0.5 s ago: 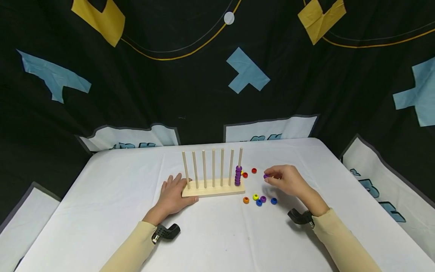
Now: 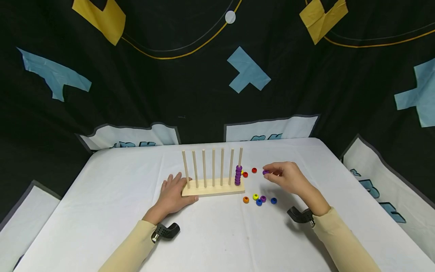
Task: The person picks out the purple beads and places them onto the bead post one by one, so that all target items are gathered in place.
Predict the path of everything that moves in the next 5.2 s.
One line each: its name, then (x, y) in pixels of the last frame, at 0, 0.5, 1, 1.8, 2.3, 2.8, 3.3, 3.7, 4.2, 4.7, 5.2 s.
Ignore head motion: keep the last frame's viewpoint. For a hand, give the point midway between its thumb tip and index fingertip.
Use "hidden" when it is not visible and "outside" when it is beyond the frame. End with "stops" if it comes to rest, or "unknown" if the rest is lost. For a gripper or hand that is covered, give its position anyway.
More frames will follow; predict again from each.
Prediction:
purple bead: (265, 172) (265, 166) (262, 160) (250, 146) (244, 143) (242, 145) (241, 146) (241, 147) (239, 164) stops
right hand: (258, 173) (259, 167) (255, 160) (244, 146) (238, 144) (236, 145) (235, 147) stops

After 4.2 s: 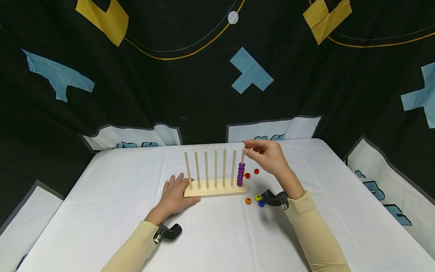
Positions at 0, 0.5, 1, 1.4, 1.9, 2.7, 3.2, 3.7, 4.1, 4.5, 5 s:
right hand: (239, 148) (239, 148) (239, 150) (244, 152) (247, 154) (252, 164) (257, 172) (260, 177) (261, 182) (260, 188) (257, 196)

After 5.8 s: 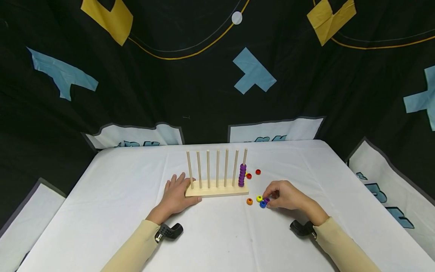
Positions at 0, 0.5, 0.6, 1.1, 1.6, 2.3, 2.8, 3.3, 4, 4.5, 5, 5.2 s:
purple bead: (266, 200) (267, 199) (266, 198) (267, 196) (267, 193) (266, 185) (267, 182) (264, 173) (260, 160) (256, 150) (250, 145) (247, 144)
right hand: (259, 202) (259, 200) (259, 199) (259, 196) (259, 193) (258, 186) (259, 182) (257, 174) (252, 160) (249, 151) (242, 145) (240, 146)

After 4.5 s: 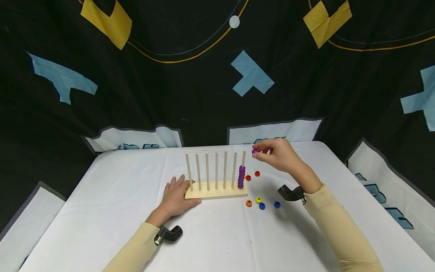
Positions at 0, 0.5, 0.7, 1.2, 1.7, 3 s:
purple bead: (255, 151) (249, 146) (246, 146) (244, 149) (245, 150) (243, 164)
right hand: (247, 152) (241, 147) (239, 147) (236, 149) (237, 150) (245, 151)

